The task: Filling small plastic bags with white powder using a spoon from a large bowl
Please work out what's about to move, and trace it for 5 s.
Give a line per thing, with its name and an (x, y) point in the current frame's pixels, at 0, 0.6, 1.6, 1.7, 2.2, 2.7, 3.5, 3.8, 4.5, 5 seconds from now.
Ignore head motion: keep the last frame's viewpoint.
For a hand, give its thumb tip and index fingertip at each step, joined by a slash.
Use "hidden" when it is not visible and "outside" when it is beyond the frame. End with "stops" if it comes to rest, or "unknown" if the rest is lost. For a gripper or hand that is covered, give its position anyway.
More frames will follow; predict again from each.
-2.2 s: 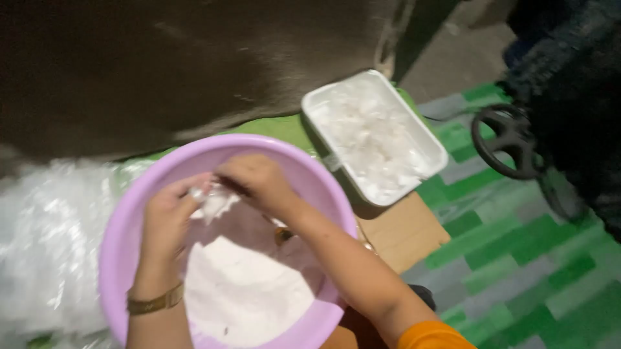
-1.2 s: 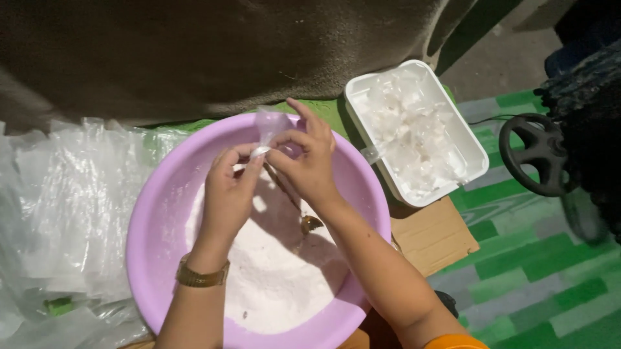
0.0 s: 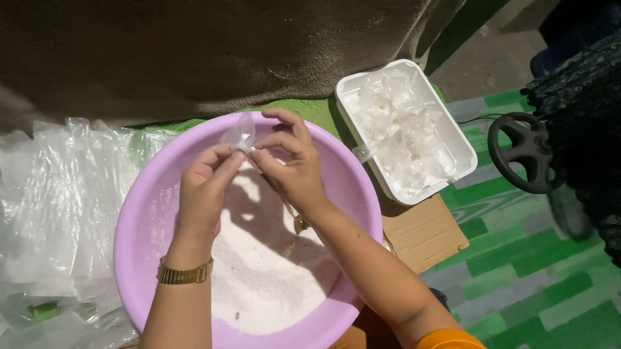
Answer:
gold metal spoon: (287, 205) (287, 205) (287, 205) (287, 205) (278, 196) (298, 206) (263, 178) (284, 167) (322, 129) (315, 122)
small clear plastic bag: (243, 142) (255, 153) hidden hidden hidden hidden hidden hidden hidden hidden
small clear plastic bag: hidden hidden hidden hidden (176, 157) (188, 186) (189, 183) (189, 179) (220, 188) (231, 195)
left hand: (244, 153)/(245, 150) (261, 169)/(255, 167) (69, 213)/(53, 177) (61, 204)/(56, 171) (222, 130)/(191, 93) (240, 159)/(239, 136) (216, 144)/(222, 146) (209, 143)/(219, 150) (247, 161)/(253, 168) (254, 148)/(267, 157)
right hand: (251, 151)/(255, 149) (271, 141)/(275, 144) (268, 139)/(268, 146) (256, 155)/(272, 169) (257, 169)/(262, 159) (255, 168)/(259, 165) (267, 133)/(260, 134) (309, 108)/(299, 108) (388, 86)/(377, 84) (406, 99)/(390, 96)

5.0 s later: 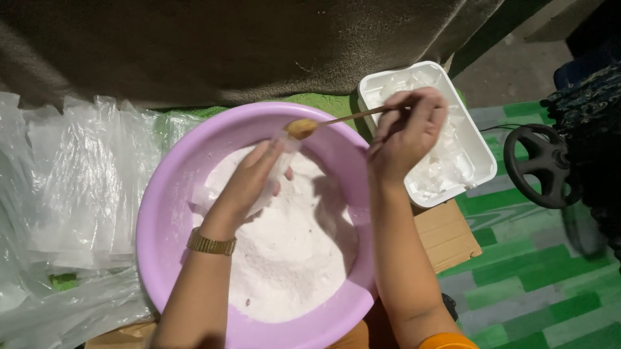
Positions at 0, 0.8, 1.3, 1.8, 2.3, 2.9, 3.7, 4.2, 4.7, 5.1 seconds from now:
gold metal spoon: (347, 117) (309, 158) (357, 122) (357, 120) (355, 123) (345, 129) (322, 142) (295, 180) (356, 125) (360, 127)
small clear plastic bag: (254, 184) (242, 176) (264, 190) (268, 199) (267, 190) (267, 192) (230, 171) (234, 180) (260, 204) (265, 203)
left hand: (282, 139)/(291, 149) (275, 174)/(270, 152) (275, 206)/(287, 174) (294, 174)/(297, 190) (277, 149)/(292, 186) (276, 150)/(285, 175) (233, 133)/(259, 139) (226, 126)/(272, 145) (292, 195)/(301, 182) (294, 193)/(300, 186)
right hand: (439, 100)/(422, 96) (333, 104)/(328, 106) (434, 90)/(426, 89) (438, 89)/(428, 87) (433, 88)/(424, 87) (418, 86)/(407, 85) (356, 93)/(351, 95) (306, 117)/(298, 120) (421, 87)/(408, 90) (423, 85)/(409, 88)

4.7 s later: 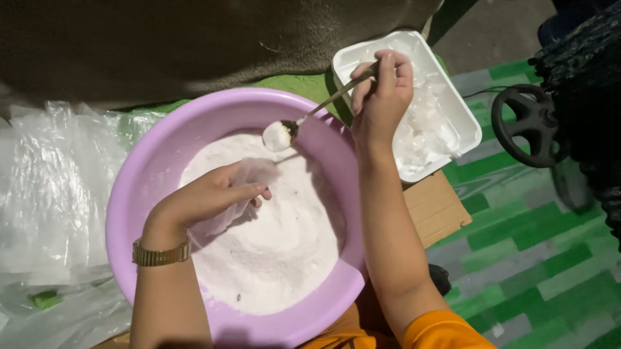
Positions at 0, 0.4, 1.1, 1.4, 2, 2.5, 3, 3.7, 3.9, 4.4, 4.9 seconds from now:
gold metal spoon: (323, 104) (330, 105) (295, 127) (308, 153) (283, 186) stops
small clear plastic bag: (233, 199) (238, 197) (236, 197) (210, 175) (230, 153) (272, 161) (270, 113) (229, 168) (246, 190) (232, 167) (234, 150)
left hand: (265, 186)/(276, 171) (266, 184)/(276, 175) (259, 166)/(270, 162) (230, 169)/(239, 144) (226, 154)/(264, 143) (297, 197)/(286, 165) (250, 151)/(266, 178) (221, 137)/(218, 137) (258, 185)/(253, 174) (232, 142)/(233, 135) (235, 128)/(244, 135)
right hand: (391, 55)/(378, 60) (392, 53)/(378, 58) (364, 77)/(356, 75) (315, 72)/(313, 76) (238, 164)/(238, 169) (282, 128)/(288, 135) (312, 91)/(334, 63) (207, 207)/(222, 231) (247, 165)/(239, 160) (236, 158)/(229, 134) (229, 150)/(245, 143)

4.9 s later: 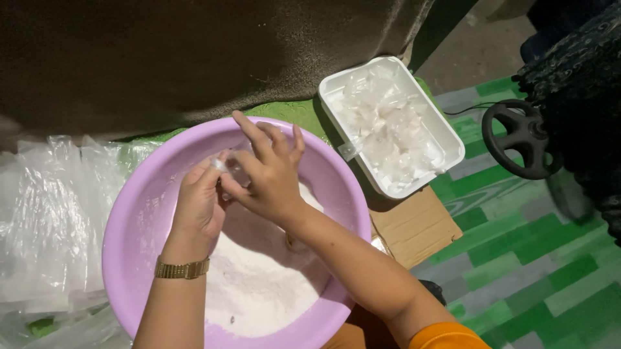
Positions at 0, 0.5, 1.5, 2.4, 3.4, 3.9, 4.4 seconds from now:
small clear plastic bag: (225, 169) (235, 157) (243, 153) (374, 82) hidden hidden hidden
left hand: (226, 149)/(234, 155) (238, 159)/(244, 161) (256, 182)/(250, 154) (246, 178)/(245, 165) (41, 203)/(25, 206) (31, 198)/(20, 208) (8, 201)/(8, 209)
right hand: (220, 170)/(235, 163) (245, 156)/(245, 149) (242, 154)/(241, 151) (324, 89)/(350, 64) (262, 144)/(261, 106) stops

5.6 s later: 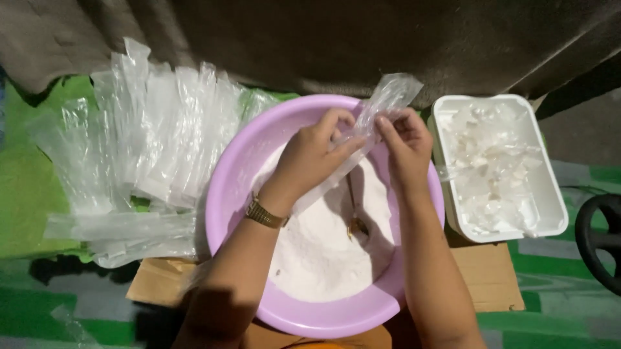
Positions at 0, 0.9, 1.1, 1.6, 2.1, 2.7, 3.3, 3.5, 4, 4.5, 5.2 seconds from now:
gold metal spoon: (351, 197) (357, 184) (372, 146) (327, 161) (387, 143) (424, 129) (431, 131) (395, 140) (366, 157) (433, 122) (431, 128)
small clear plastic bag: (357, 139) (314, 124) (315, 121) (305, 132) (300, 142) (311, 182) (290, 185) (313, 171) (307, 161) (319, 165) (324, 162)
left hand: (363, 144)/(350, 125) (322, 113)/(298, 141) (309, 108)/(303, 117) (314, 127)/(299, 124) (319, 146)/(307, 126) (336, 188)/(339, 161) (332, 126)/(335, 130) (314, 104)/(335, 109) (323, 113)/(333, 113) (350, 150)/(340, 143) (352, 151)/(343, 143)
right hand: (378, 119)/(384, 116) (341, 155)/(348, 148) (396, 115)/(386, 124) (330, 135)/(327, 140) (429, 107)/(422, 109) (478, 107)/(466, 108) (491, 108)/(473, 111) (432, 105)/(416, 115) (392, 116)/(385, 122) (503, 109)/(487, 110) (501, 106)/(483, 109)

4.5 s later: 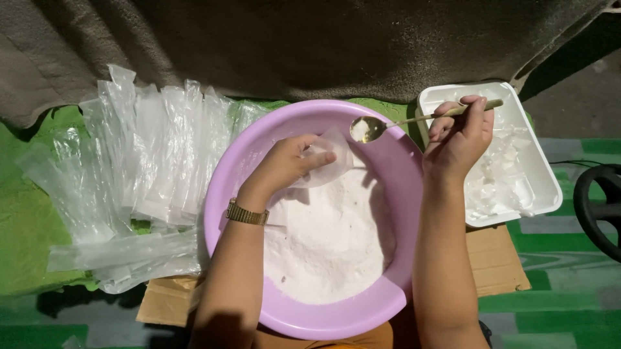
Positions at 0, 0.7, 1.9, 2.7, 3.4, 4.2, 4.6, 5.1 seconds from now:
gold metal spoon: (419, 118) (417, 125) (347, 198) stops
small clear plastic bag: (312, 173) (317, 169) (331, 174) (323, 133) (327, 174) (333, 141) (329, 133) (322, 132)
left hand: (340, 155)/(330, 148) (343, 156)/(334, 148) (343, 187)/(354, 162) (306, 158)/(311, 149) (330, 176)/(336, 165) (327, 137)/(330, 139) (346, 143)/(345, 146) (338, 147)/(333, 141)
right hand: (485, 99)/(470, 102) (481, 97)/(465, 102) (340, 171)/(343, 178) (317, 162)/(329, 158) (326, 153)/(323, 148) (322, 146)/(333, 149) (344, 140)/(346, 138) (339, 138)/(344, 139)

